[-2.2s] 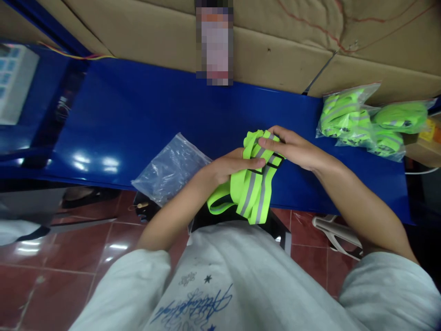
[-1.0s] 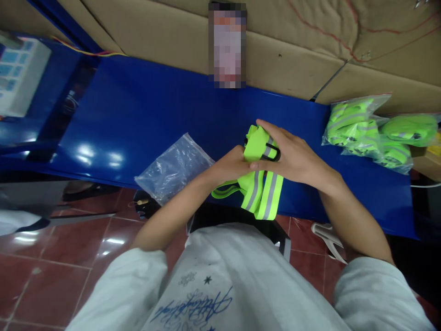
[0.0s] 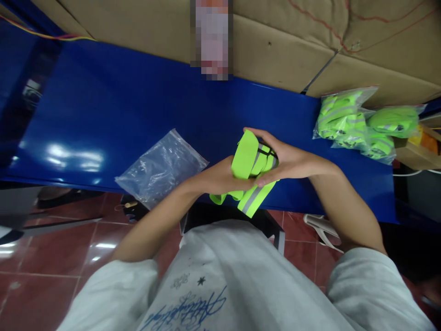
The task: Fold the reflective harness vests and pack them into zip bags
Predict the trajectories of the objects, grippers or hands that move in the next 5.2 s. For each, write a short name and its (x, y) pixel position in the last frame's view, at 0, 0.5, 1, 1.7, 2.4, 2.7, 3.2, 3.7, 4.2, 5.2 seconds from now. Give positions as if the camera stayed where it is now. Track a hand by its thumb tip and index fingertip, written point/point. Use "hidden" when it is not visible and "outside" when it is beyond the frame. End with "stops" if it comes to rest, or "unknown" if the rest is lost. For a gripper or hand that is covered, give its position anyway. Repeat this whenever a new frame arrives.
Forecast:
neon reflective harness vest: (252, 167) (253, 171) (256, 167) (251, 171) (261, 163) (264, 162) (261, 166) (253, 154) (254, 166) (237, 155)
clear zip bag: (161, 169) (161, 169) (161, 169) (161, 169) (161, 169) (161, 169) (161, 169) (161, 169) (161, 169) (184, 168)
left hand: (262, 186)/(261, 176) (271, 193)/(271, 181) (267, 188)/(271, 170) (258, 196)/(257, 184) (258, 182)/(254, 177) (263, 181)/(253, 181) (265, 186)/(260, 159) (269, 172)/(246, 144) (255, 158)/(240, 165) (211, 184)/(200, 145)
right hand: (255, 187)/(241, 131) (253, 174)/(242, 144) (245, 175)/(246, 137) (249, 164)/(244, 150) (267, 144)/(262, 140) (272, 141)/(257, 141) (262, 146)/(252, 152) (283, 152)/(255, 137) (247, 167)/(247, 153) (223, 163)/(228, 150)

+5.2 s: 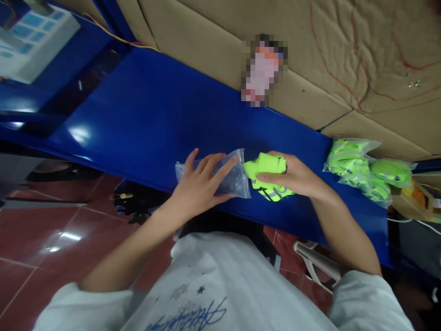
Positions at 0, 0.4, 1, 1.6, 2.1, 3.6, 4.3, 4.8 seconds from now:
neon reflective harness vest: (269, 175) (278, 180) (276, 182) (269, 181) (266, 184) (268, 185) (262, 167) (242, 156)
clear zip bag: (217, 176) (224, 173) (227, 176) (224, 176) (226, 179) (229, 179) (239, 154) (252, 158)
left hand: (233, 194)/(236, 159) (240, 192)/(237, 151) (238, 186)/(244, 158) (251, 192)/(255, 158) (252, 195)/(262, 162) (259, 194)/(276, 164) (267, 180)/(279, 152) (268, 188)/(298, 162)
right hand: (258, 180)/(259, 168) (265, 185)/(267, 176) (264, 191)/(261, 181) (258, 183)/(258, 167) (253, 186)/(256, 172) (261, 181)/(255, 175) (272, 165)/(262, 160) (271, 171)/(270, 175)

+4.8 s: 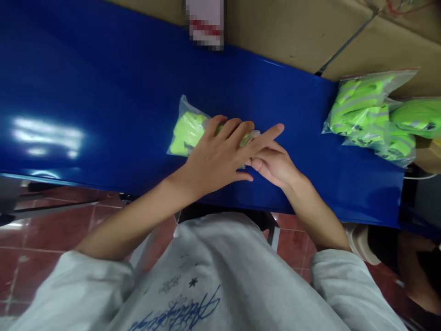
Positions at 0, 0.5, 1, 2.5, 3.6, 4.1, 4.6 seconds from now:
neon reflective harness vest: (196, 133) (184, 138) (223, 152) (234, 166) (236, 173) stops
clear zip bag: (203, 135) (198, 140) (226, 145) (241, 163) (241, 170) (237, 165) (235, 168)
left hand: (246, 169)/(277, 129) (247, 151)/(275, 108) (240, 115)/(240, 105) (235, 155)/(241, 139) (250, 153)/(260, 134) (242, 132)/(241, 119) (239, 132)/(239, 124)
right hand: (242, 148)/(244, 153) (254, 142)/(234, 142) (257, 145)/(259, 142) (271, 146)/(265, 152) (268, 133)/(263, 147) (264, 142)/(266, 147) (263, 147)/(264, 149)

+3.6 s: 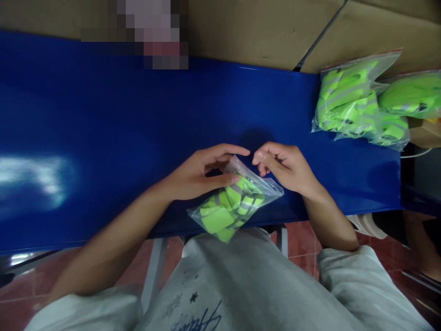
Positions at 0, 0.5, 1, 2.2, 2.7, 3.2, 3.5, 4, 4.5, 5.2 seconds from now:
neon reflective harness vest: (229, 205) (228, 198) (230, 197) (235, 196) (235, 208) (224, 236) (217, 243) (211, 248) (217, 241) (215, 241)
clear zip bag: (234, 200) (229, 192) (230, 191) (235, 192) (233, 203) (223, 231) (216, 238) (209, 245) (218, 234) (217, 237)
left hand: (240, 180)/(247, 153) (227, 157)/(224, 140) (224, 157)/(223, 147) (230, 163)/(228, 160) (208, 197)/(211, 189) (186, 235)/(204, 225) (173, 245)/(193, 233) (166, 261)/(175, 240) (212, 264)/(199, 228) (214, 264)/(202, 228)
right hand: (256, 155)/(254, 165) (253, 164)/(257, 163) (253, 164)/(255, 164) (237, 164)/(241, 165) (242, 181)/(244, 176) (239, 215)/(243, 207) (231, 221)/(232, 221) (226, 223)/(222, 230) (247, 220)/(252, 225) (235, 226)/(234, 228)

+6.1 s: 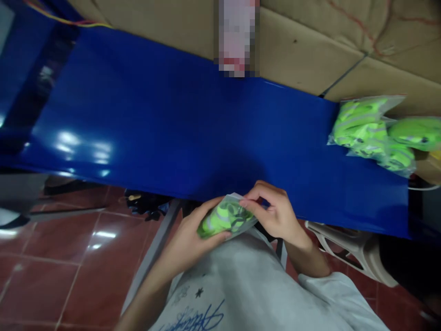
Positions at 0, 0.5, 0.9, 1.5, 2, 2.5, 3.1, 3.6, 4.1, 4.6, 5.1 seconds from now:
neon reflective harness vest: (225, 219) (233, 217) (271, 158) (318, 116) stops
clear zip bag: (227, 217) (236, 214) (273, 151) (317, 113) stops
rolled neon reflective vest: (370, 140) (370, 140) (370, 140) (370, 140) (370, 140) (377, 139) (406, 129) (271, 155) (293, 132) (287, 135) (287, 131)
clear zip bag: (369, 140) (369, 140) (369, 140) (369, 140) (369, 140) (379, 135) (409, 127) (267, 148) (286, 134) (283, 138) (284, 134)
left hand: (227, 231)/(223, 199) (228, 221)/(221, 197) (240, 187)/(228, 156) (234, 193)/(235, 184) (301, 165)/(316, 156) (311, 143)/(323, 133) (323, 143)/(337, 140) (274, 119)/(266, 118) (285, 153)/(268, 150) (283, 150)/(274, 159) (282, 147)/(270, 157)
right hand: (240, 201)/(243, 206) (259, 198)/(252, 185) (277, 168)/(282, 151) (387, 114)/(395, 108) outside (391, 129)/(377, 127) (424, 139)/(424, 129) (293, 155)/(286, 149) (271, 144)/(275, 143) (277, 152)/(275, 160) (289, 146)/(284, 150)

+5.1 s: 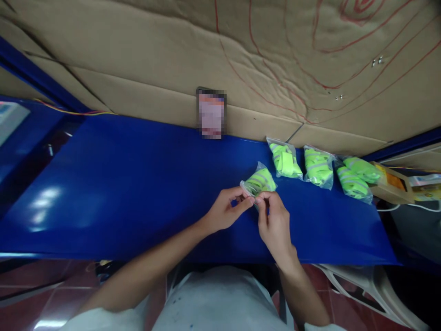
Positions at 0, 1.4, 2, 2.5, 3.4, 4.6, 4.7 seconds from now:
rolled neon reflective vest: (260, 183) (241, 224) (235, 218) (234, 215) (227, 190) (247, 184) (251, 186)
clear zip bag: (258, 185) (241, 224) (239, 219) (240, 217) (230, 189) (223, 184) (219, 183)
left hand: (256, 200)/(250, 207) (233, 227)/(244, 207) (237, 231)/(232, 195) (234, 230)/(233, 198) (210, 179)/(206, 177) (200, 178)/(197, 171) (193, 174)/(190, 166)
right hand: (263, 198)/(260, 200) (253, 233)/(246, 214) (245, 223)/(245, 214) (234, 229)/(238, 213) (237, 193)/(239, 188) (254, 190)/(249, 183) (256, 187)/(250, 181)

